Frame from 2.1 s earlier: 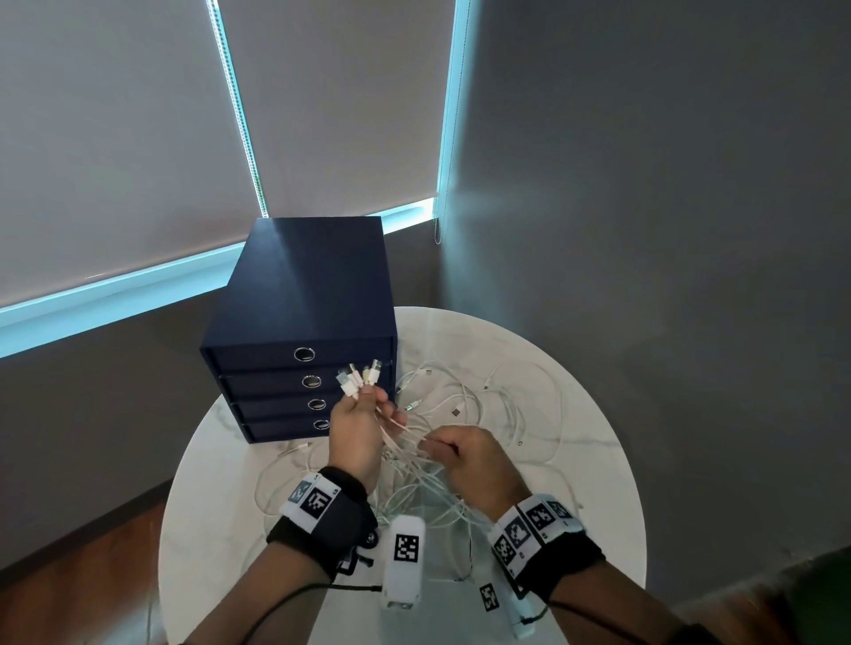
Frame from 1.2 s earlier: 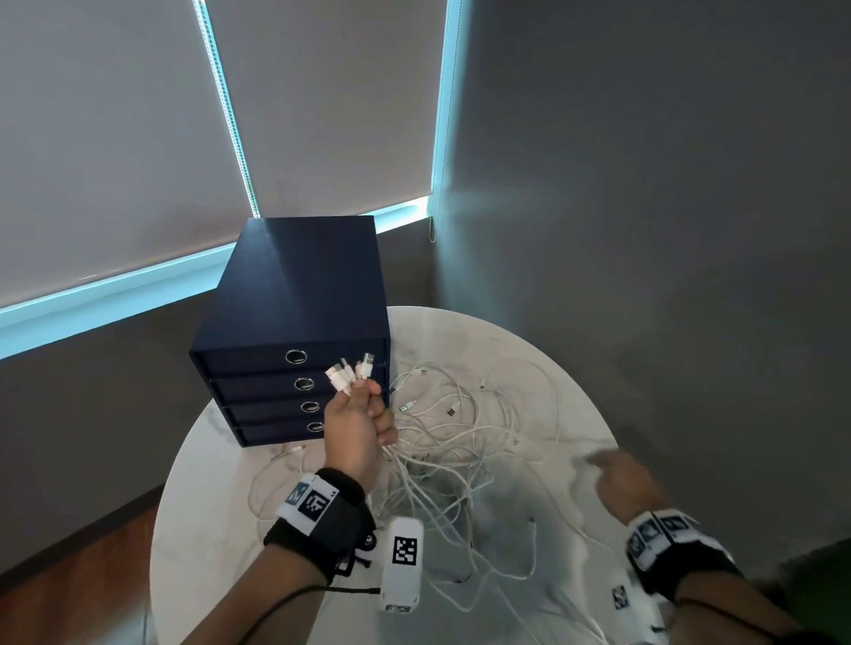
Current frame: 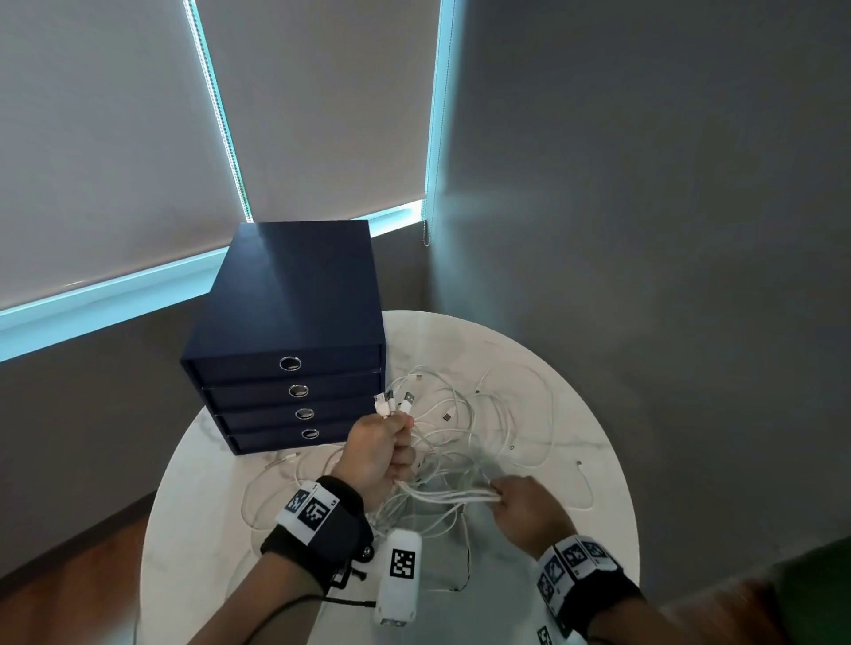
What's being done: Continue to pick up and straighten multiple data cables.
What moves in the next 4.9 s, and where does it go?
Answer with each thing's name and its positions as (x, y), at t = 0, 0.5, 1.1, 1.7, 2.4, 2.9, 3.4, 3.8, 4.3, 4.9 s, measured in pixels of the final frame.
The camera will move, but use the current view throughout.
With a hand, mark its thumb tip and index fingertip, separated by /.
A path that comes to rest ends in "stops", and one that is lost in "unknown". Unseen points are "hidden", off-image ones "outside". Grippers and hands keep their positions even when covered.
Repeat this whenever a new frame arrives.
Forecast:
bunch of white data cables: (423, 493) (427, 529) (427, 521) (418, 529) (419, 496) (424, 498) (375, 456) (412, 487) stops
white data cable: hidden hidden hidden hidden (450, 391) (443, 423) (437, 450) (491, 421) (510, 378) (462, 359)
left hand: (402, 419)/(407, 426) (401, 436)/(405, 453) (417, 446)/(423, 455) (408, 443)/(417, 462) (403, 420)/(410, 434) (412, 413)/(431, 437) (303, 380)/(322, 396) (412, 395)/(413, 406) (402, 416)/(408, 419) (412, 419)/(415, 425)
right hand: (479, 490)/(485, 506) (498, 559)/(523, 572) (466, 464)/(457, 468) (479, 505)/(471, 507) (441, 353)/(430, 371) (421, 415)/(421, 434) (479, 464)/(476, 472) (462, 416)/(452, 413) (511, 379)/(498, 365) (481, 348)/(475, 372)

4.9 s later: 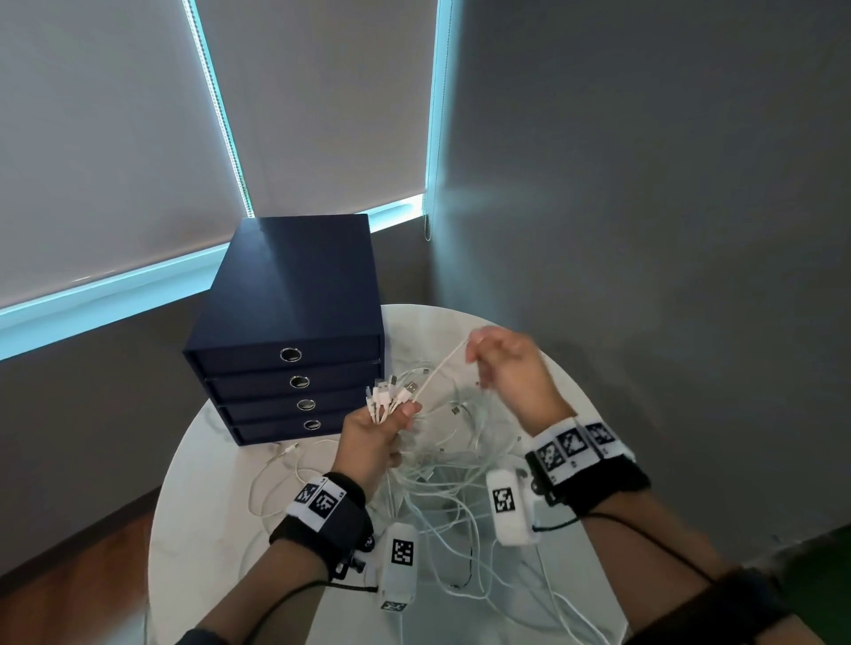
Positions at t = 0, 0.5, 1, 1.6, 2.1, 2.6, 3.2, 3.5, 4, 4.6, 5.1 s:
bunch of white data cables: (410, 481) (415, 485) (400, 487) (396, 493) (423, 469) (429, 491) (427, 477) (413, 478) (422, 505) (392, 479) (416, 484)
white data cable: (459, 348) (447, 363) (436, 378) (556, 318) (500, 305) (611, 214) (490, 358) (445, 411) (454, 416) (501, 339) (450, 393)
left hand: (410, 408)/(414, 415) (425, 409)/(419, 429) (415, 416)/(414, 410) (400, 443)/(402, 434) (419, 361)/(424, 359) (446, 407)/(449, 420) (448, 407)/(447, 406) (431, 434)/(424, 428) (452, 468)/(452, 457) (405, 428)/(404, 417) (445, 429)/(438, 423)
right hand: (477, 337)/(470, 361) (497, 359)/(496, 329) (447, 361)/(447, 384) (586, 313)/(578, 311) (514, 298)/(509, 322) (632, 215)/(619, 231) (475, 373)/(470, 359) (446, 405)/(449, 409) (453, 403)/(449, 413) (522, 324)/(521, 330) (450, 382)/(451, 398)

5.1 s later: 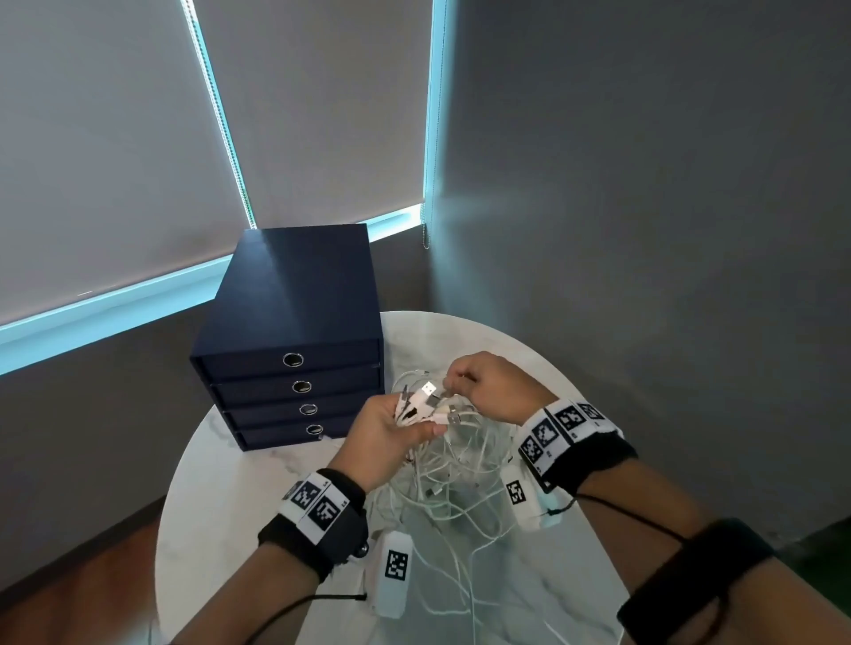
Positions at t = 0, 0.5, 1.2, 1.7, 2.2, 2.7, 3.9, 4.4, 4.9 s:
bunch of white data cables: (415, 481) (376, 491) (423, 476) (396, 477) (437, 475) (431, 469) (406, 475) (381, 464) (386, 477)
white data cable: (447, 394) (582, 245) (482, 250) (587, 202) (497, 258) (551, 331) (517, 307) (531, 315) (524, 456)
left hand: (442, 428)/(436, 422) (396, 474)/(397, 458) (442, 421)/(443, 421) (391, 432)/(399, 423) (461, 399)/(470, 389) (443, 405)/(437, 403) (394, 410)/(398, 416) (360, 386)/(356, 397) (385, 415)/(376, 425)
right hand: (447, 382)/(448, 398) (603, 246)/(592, 244) (490, 239)/(485, 261) (604, 201)/(589, 214) (508, 252)/(501, 275) (522, 306)/(540, 330) (524, 314)/(529, 320) (540, 289)/(552, 287) (519, 497)/(548, 497)

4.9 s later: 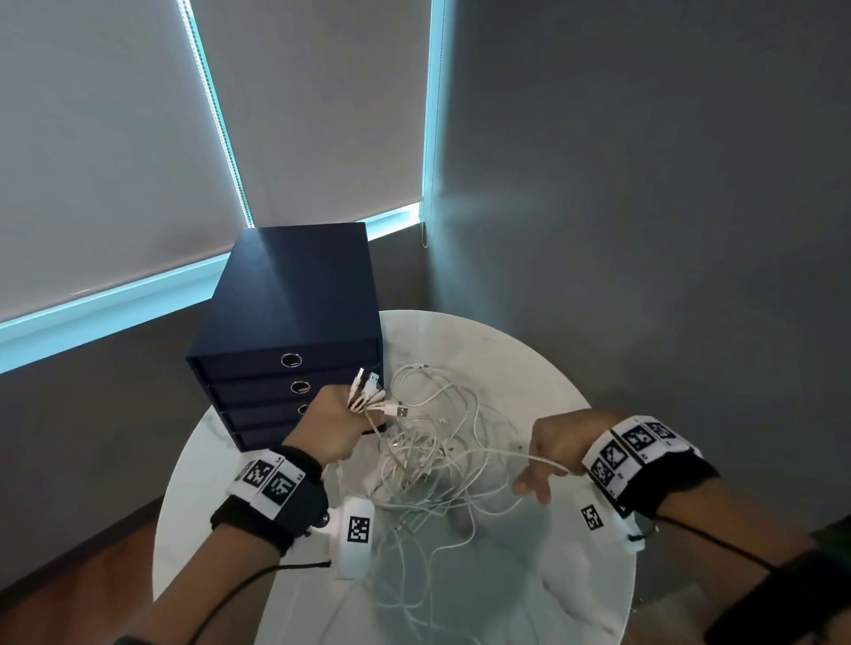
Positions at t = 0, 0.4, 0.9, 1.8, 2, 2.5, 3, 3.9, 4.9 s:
bunch of white data cables: (386, 479) (383, 479) (366, 467) (402, 454) (402, 461) (407, 445) (393, 486) (391, 462) (388, 379)
white data cable: (525, 457) (530, 409) (494, 412) (452, 398) (459, 379) (465, 381) (689, 172) (634, 311) hidden
left hand: (384, 416)/(376, 425) (372, 414)/(387, 418) (338, 375)/(338, 381) (407, 373)/(406, 382) (411, 369)/(401, 389) (410, 336)/(428, 350) (391, 420)/(389, 426) (371, 348)/(362, 376) (226, 274)/(231, 301)
right hand: (520, 498)/(549, 499) (485, 354)/(500, 382) (465, 355)/(491, 398) (409, 405)/(420, 405) (432, 381)/(431, 397) (416, 352)/(421, 395) (827, 107)/(727, 124) (652, 328)/(634, 331) (593, 444)/(601, 461)

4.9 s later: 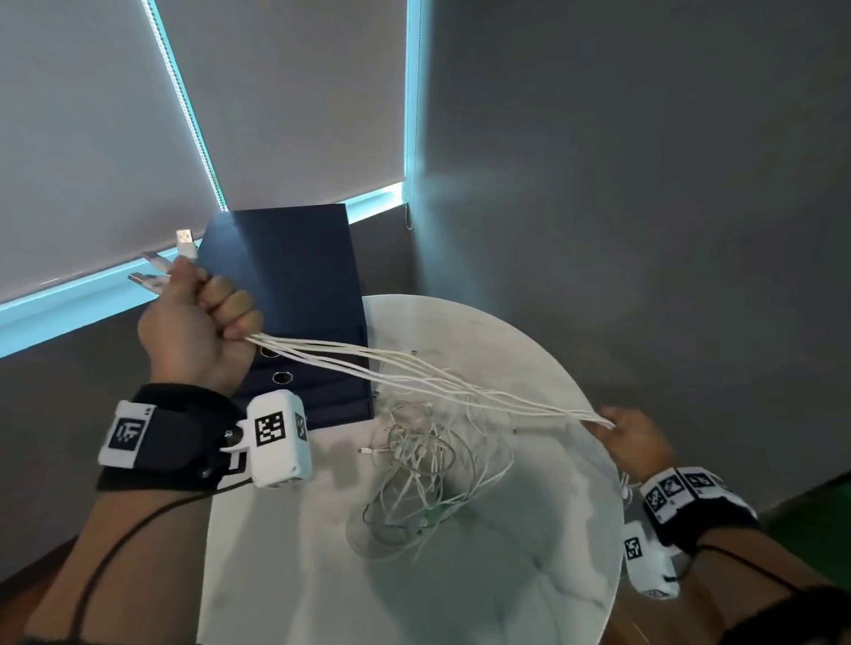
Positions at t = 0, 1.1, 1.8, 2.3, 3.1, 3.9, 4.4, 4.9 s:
bunch of white data cables: (372, 367) (430, 465) (433, 470) (419, 408) (427, 472) (413, 469) (416, 462) (416, 476)
off-white data cable: hidden hidden hidden hidden hidden (444, 441) (433, 379) (437, 344)
left hand: (192, 261)/(198, 290) (429, 374)/(432, 406) (433, 405)/(448, 405) (414, 336)/(416, 365) (348, 385)/(355, 397) (396, 371)/(399, 391) (402, 363)/(405, 381) (420, 382)/(421, 390)
right hand: (582, 425)/(590, 441) (419, 347)/(406, 327) (406, 369)/(393, 357) (407, 418)/(408, 437) (580, 481)/(593, 496) (420, 427)/(430, 437) (426, 345)/(423, 361) (442, 340)/(442, 351)

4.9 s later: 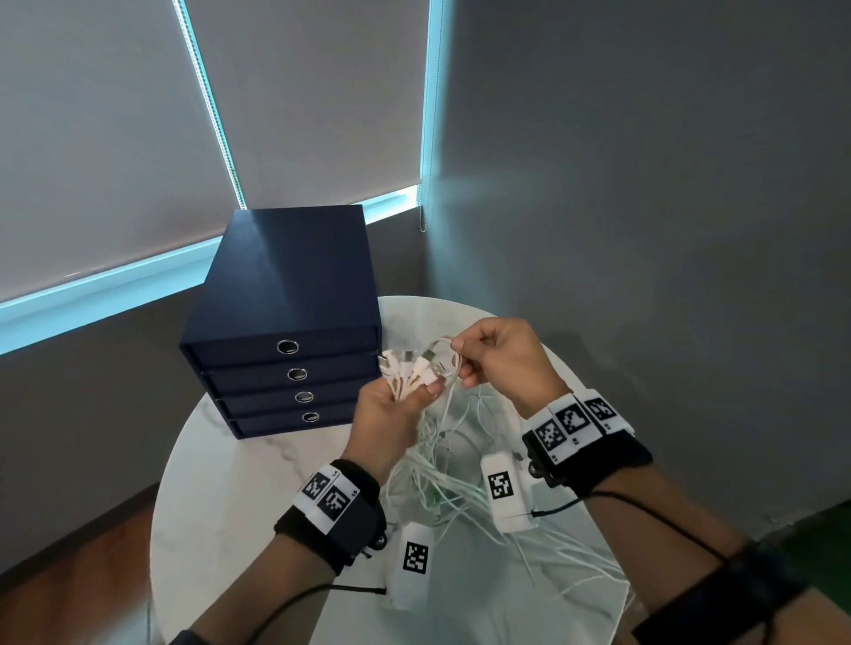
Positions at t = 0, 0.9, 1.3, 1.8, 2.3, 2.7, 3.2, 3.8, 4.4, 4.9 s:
bunch of white data cables: (428, 476) (408, 465) (422, 460) (410, 474) (392, 506) (385, 492) (422, 486) (414, 486) (428, 475) (385, 439)
off-white data cable: (452, 346) (563, 313) (437, 334) (430, 353) (589, 222) (578, 358) (460, 383) (447, 375) (426, 408) (478, 453)
left hand: (434, 383)/(435, 391) (384, 356)/(381, 373) (413, 349)/(413, 361) (402, 368)/(402, 382) (362, 400)/(362, 413) (359, 390)/(368, 386) (428, 391)/(434, 392) (391, 381)/(403, 401) (414, 383)/(438, 392) (302, 345)/(314, 360)
right hand: (458, 342)/(457, 353) (586, 275)/(587, 256) (427, 340)/(427, 367) (427, 337)/(442, 369) (627, 206)/(627, 213) (656, 364)/(659, 361) (479, 374)/(472, 386) (467, 367)/(461, 380) (431, 405)/(433, 430) (538, 484)/(544, 507)

